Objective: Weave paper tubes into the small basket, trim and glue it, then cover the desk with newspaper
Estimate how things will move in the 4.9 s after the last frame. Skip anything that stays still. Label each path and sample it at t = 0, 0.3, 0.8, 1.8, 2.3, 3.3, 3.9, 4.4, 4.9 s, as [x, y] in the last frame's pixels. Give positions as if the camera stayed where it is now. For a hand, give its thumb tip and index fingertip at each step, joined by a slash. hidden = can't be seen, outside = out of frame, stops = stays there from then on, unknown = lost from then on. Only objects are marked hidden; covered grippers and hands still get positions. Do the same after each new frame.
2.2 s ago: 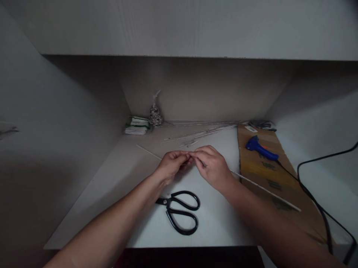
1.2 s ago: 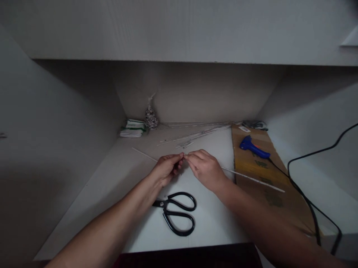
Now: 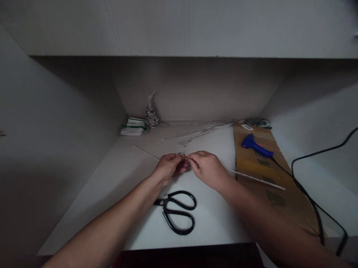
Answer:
rolled white paper tube: [235, 173] [238, 179] [240, 181] [246, 185] [243, 175] [239, 173] [237, 167] [238, 167] [240, 168]
rolled white paper tube: hidden hidden hidden hidden hidden hidden [215, 129] [202, 131] [169, 136]
left hand: [186, 155]/[186, 159] [187, 156]/[186, 158] [185, 158]/[185, 157] [185, 157]/[187, 154] [189, 157]/[185, 158] [191, 161]/[187, 162] [195, 137]/[193, 136] [178, 137]/[178, 136] [130, 140]/[134, 140]

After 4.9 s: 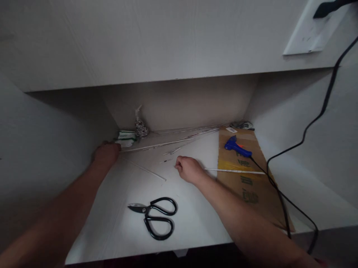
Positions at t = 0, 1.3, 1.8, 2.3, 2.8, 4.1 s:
rolled white paper tube: [220, 170] [216, 167] [189, 167] [185, 167] [192, 168] [196, 173]
rolled white paper tube: [157, 145] [140, 154] [133, 152] [132, 153] [133, 155] [131, 160]
left hand: [118, 152]/[121, 152] [157, 158]/[161, 154] [152, 158]/[157, 154] [155, 160]/[158, 154] [158, 162]/[161, 157] [160, 166]/[166, 161]
right hand: [177, 167]/[177, 167] [177, 165]/[175, 166] [174, 158]/[171, 160] [172, 161]/[169, 165] [172, 164]/[171, 167] [172, 166]/[172, 168]

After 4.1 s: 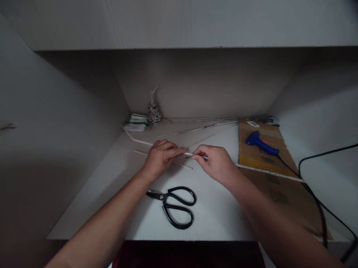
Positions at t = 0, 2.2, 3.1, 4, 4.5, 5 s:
blue hot glue gun: [260, 143] [262, 138] [240, 169] [247, 168] [248, 171] [243, 172]
rolled white paper tube: [247, 167] [223, 172] stops
left hand: [181, 154]/[187, 150] [182, 155]/[186, 152] [185, 157]/[186, 159] [185, 158]/[188, 154] stops
right hand: [194, 156]/[194, 157] [265, 145]/[266, 140] [236, 182]/[238, 183] [239, 182]/[240, 187] [237, 186]/[235, 185] [233, 185]/[233, 186]

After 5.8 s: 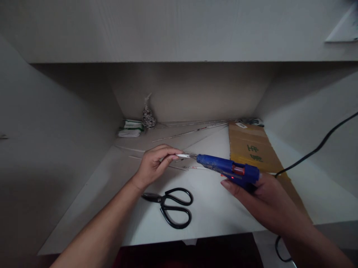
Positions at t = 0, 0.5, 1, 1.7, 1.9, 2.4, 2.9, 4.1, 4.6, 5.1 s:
blue hot glue gun: [231, 170] [228, 169] [226, 169] [224, 173] [224, 179] [251, 142] [247, 142] stops
rolled white paper tube: [207, 169] [207, 169] [207, 169] [207, 169] [207, 169] [207, 169] [238, 170] [238, 160] [235, 164] [235, 165]
rolled white paper tube: [147, 151] [146, 152] [146, 152] [148, 152] [148, 152] [151, 151] [160, 146] [154, 145] stops
left hand: [176, 157]/[183, 154] [178, 158]/[183, 154] [179, 159]/[184, 155] [180, 161]/[185, 159] [180, 160]/[184, 159] [181, 160]/[184, 159] [181, 164]/[189, 162] [178, 157]/[181, 153] [178, 156]/[181, 152] [180, 158]/[183, 154]
right hand: [224, 183]/[227, 187] [223, 184]/[218, 180] [222, 185]/[222, 190] [225, 187]/[223, 185] [233, 185]/[221, 170] [251, 143]/[251, 136] [198, 168]/[199, 164] [199, 161]/[194, 160] [199, 161]/[193, 157] [199, 161]/[193, 162]

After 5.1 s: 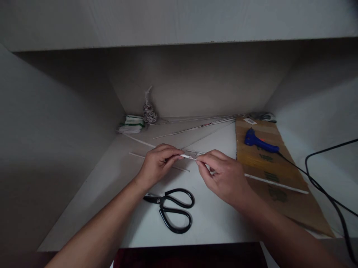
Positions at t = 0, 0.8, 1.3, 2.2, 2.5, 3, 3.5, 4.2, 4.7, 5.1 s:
rolled white paper tube: [248, 176] [248, 177] [248, 179] [244, 177] [244, 178] [242, 181] [239, 186] [235, 165] [225, 123] [225, 121]
rolled white paper tube: [151, 145] [152, 147] [154, 147] [154, 147] [155, 147] [154, 147] [151, 140] [150, 143] [166, 126] [165, 125]
left hand: [181, 158]/[185, 154] [183, 160]/[187, 156] [184, 160]/[188, 158] [183, 160]/[187, 159] [183, 161]/[187, 159] [184, 161]/[184, 161] [181, 160]/[181, 160] [178, 153]/[181, 153] [169, 146]/[166, 150] [168, 150]/[168, 151]
right hand: [202, 162]/[195, 163] [202, 162]/[196, 164] [198, 164]/[194, 155] [197, 164]/[198, 167] [197, 164]/[198, 167] [194, 167]/[196, 170] [193, 168]/[194, 168] [200, 159]/[193, 157] [213, 124]/[210, 122] [198, 141]/[196, 141]

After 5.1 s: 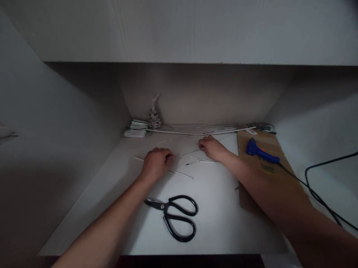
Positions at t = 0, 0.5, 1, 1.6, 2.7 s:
rolled paper tube with red print: [196, 136] [196, 136] [196, 135] [198, 137] [155, 150]
left hand: [173, 156]/[173, 157] [175, 160]/[176, 161] [175, 159]/[175, 160] [162, 148]/[165, 140] [171, 151]/[177, 150]
right hand: [201, 148]/[199, 149] [191, 137]/[190, 136] [191, 137]/[187, 136] [169, 145]/[166, 145] [213, 171]/[207, 167]

